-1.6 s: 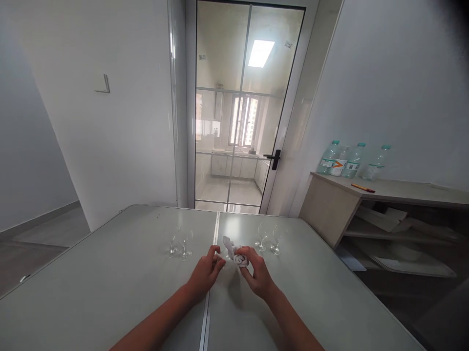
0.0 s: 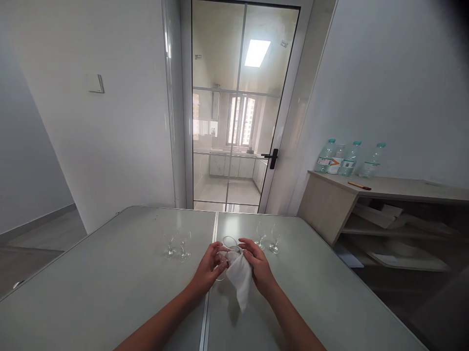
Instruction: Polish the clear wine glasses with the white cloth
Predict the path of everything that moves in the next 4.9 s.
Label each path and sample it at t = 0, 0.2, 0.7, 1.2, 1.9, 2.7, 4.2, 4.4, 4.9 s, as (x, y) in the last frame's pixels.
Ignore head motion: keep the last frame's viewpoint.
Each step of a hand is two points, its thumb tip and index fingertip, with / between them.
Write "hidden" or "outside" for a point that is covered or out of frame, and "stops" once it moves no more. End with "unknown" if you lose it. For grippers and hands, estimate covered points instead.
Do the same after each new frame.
white cloth: (240, 278) (240, 281) (226, 286) (228, 277) (230, 294) (234, 255) (244, 255) (239, 261) (234, 271)
clear wine glass: (226, 253) (223, 258) (217, 255) (213, 256) (215, 253) (229, 252) (238, 268) (234, 267) (235, 259)
left hand: (226, 261)/(223, 247) (231, 266)/(227, 254) (226, 259)/(219, 258) (225, 257)/(217, 257) (223, 254)/(217, 255) (225, 256)/(223, 251) (228, 274)/(222, 275) (230, 274)/(226, 279) (227, 260)/(225, 271)
right hand: (243, 250)/(240, 243) (239, 253)/(236, 246) (233, 267)/(237, 268) (244, 262)/(245, 264) (231, 267)/(237, 272) (243, 247)/(235, 250) (253, 255)/(251, 260) (240, 275)/(244, 279) (246, 244)/(242, 251)

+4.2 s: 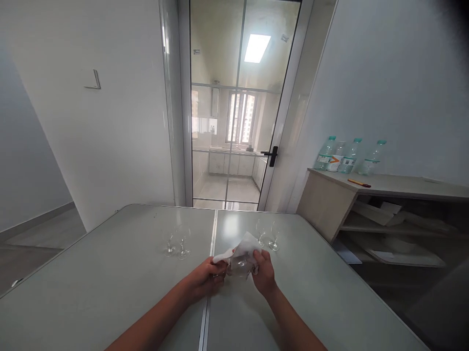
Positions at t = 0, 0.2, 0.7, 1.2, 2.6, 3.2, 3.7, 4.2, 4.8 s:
white cloth: (243, 253) (238, 258) (233, 268) (233, 246) (222, 275) (217, 296) (221, 301) (220, 281) (220, 286)
clear wine glass: (237, 265) (233, 264) (234, 256) (227, 250) (221, 253) (222, 253) (222, 254) (218, 251) (219, 250)
left hand: (227, 271)/(221, 272) (229, 272)/(225, 276) (226, 257)/(224, 269) (224, 249)/(225, 255) (227, 261)/(226, 245) (214, 252)/(225, 246) (212, 253)/(224, 245) (211, 252)/(221, 244) (216, 260)/(224, 246)
right hand: (252, 252)/(250, 257) (239, 272)/(242, 276) (245, 241)/(241, 248) (230, 254)/(225, 243) (225, 260)/(222, 262) (224, 266)/(220, 268) (224, 266)/(223, 273) (222, 263)/(223, 273) (225, 260)/(223, 267)

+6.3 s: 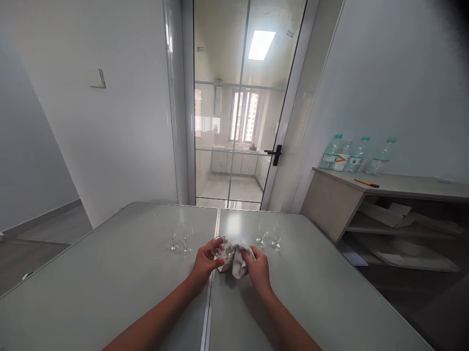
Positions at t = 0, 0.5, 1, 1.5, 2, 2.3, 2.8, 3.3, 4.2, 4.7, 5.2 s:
white cloth: (237, 260) (231, 258) (232, 257) (234, 258) (233, 258) (233, 263) (238, 274) (243, 289) (250, 277) (265, 276) (272, 284)
clear wine glass: (221, 251) (220, 248) (217, 244) (217, 244) (217, 244) (213, 240) (215, 244) (220, 246) (247, 247) (262, 243) (262, 243)
left hand: (223, 261)/(222, 240) (218, 254)/(217, 236) (215, 249)/(213, 233) (215, 250)/(213, 233) (215, 249)/(214, 233) (213, 245)/(210, 230) (212, 243)/(211, 231) (218, 248)/(216, 234) (226, 254)/(227, 243) (221, 246)/(225, 253) (214, 248)/(213, 253)
right hand: (242, 248)/(243, 257) (239, 253)/(235, 253) (238, 252)/(236, 253) (242, 252)/(240, 249) (241, 250)/(237, 247) (240, 253)/(238, 251) (243, 251)/(242, 254) (232, 262)/(227, 257) (248, 257)/(246, 260) (262, 254)/(261, 257) (264, 258)/(269, 258)

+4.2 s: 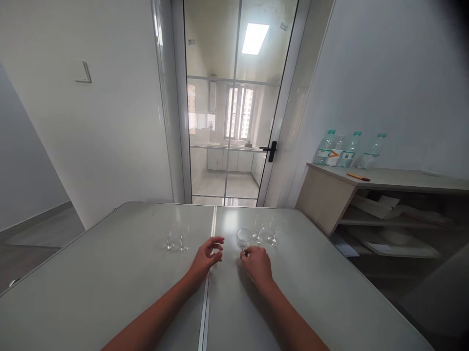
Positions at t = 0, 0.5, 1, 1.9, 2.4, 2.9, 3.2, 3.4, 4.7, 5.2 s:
white cloth: (247, 273) (261, 271) (268, 278) (257, 288) (235, 287) (232, 289) (231, 288) (228, 278) (231, 274) (235, 245)
clear wine glass: (243, 244) (258, 239) stops
clear wine glass: (182, 238) (182, 238) (182, 238) (182, 234) (216, 245) (225, 251) (221, 252) (216, 250) (208, 246) (216, 247)
left hand: (223, 251)/(224, 240) (218, 244)/(221, 250) (210, 246)/(210, 250) (188, 232)/(187, 230) (210, 240)/(210, 242) (218, 249)/(216, 236) (216, 246)/(212, 237) (211, 242)/(208, 234) (206, 237)/(203, 229) (214, 246)/(211, 234)
right hand: (244, 253)/(242, 256) (259, 249)/(258, 253) (260, 253)/(265, 253) (243, 265)/(247, 274) (219, 271)/(219, 250) (220, 260)/(223, 266) (222, 260)/(219, 263) (231, 267)/(223, 253) (236, 244)/(241, 260) (241, 243)/(244, 256)

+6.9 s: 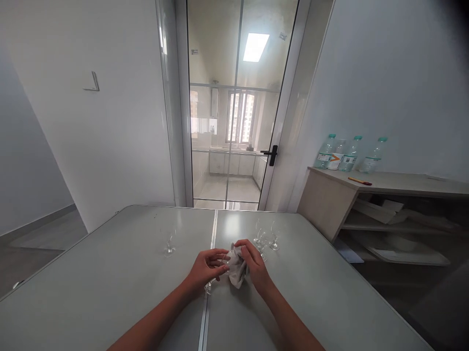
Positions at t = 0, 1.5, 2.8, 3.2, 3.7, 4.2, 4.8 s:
white cloth: (237, 266) (234, 265) (241, 255) (235, 260) (230, 261) (234, 244) (241, 271)
clear wine glass: (222, 268) (220, 274) (232, 258) (235, 273) (227, 256) (227, 251) (230, 268)
left hand: (229, 267)/(229, 253) (226, 261)/(231, 259) (227, 260)/(227, 256) (228, 277)/(219, 262) (218, 248)/(208, 251) (222, 253)/(211, 256) (225, 277)/(220, 274)
right hand: (244, 245)/(235, 248) (234, 268)/(228, 253) (245, 248)/(242, 239) (243, 250)/(234, 254) (241, 248)/(233, 235) (231, 265)/(218, 248) (233, 256)/(228, 257)

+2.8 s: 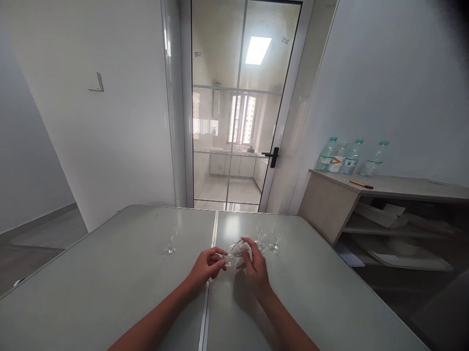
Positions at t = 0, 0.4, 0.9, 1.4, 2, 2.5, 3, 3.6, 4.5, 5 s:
white cloth: (241, 256) (235, 261) (230, 263) (234, 246) (241, 273) (246, 280) (242, 276) (232, 275) (227, 282) (224, 285)
clear wine glass: (232, 259) (235, 275) (227, 257) (227, 253) (230, 269) (233, 269) (233, 264) (229, 255) (221, 252) (218, 255)
left hand: (227, 261)/(227, 257) (228, 278)/(219, 263) (218, 249)/(208, 252) (222, 254)/(211, 257) (225, 279)/(220, 276) (229, 277)/(220, 275) (227, 267)/(216, 266) (229, 262)/(218, 266) (220, 255)/(218, 241) (217, 253)/(217, 241)
right hand: (245, 250)/(242, 241) (243, 251)/(234, 256) (242, 249)/(233, 237) (231, 267)/(218, 249) (233, 257)/(228, 259) (240, 250)/(242, 264) (242, 245)/(234, 256) (241, 249)/(228, 254) (224, 262)/(220, 267) (221, 268)/(223, 270)

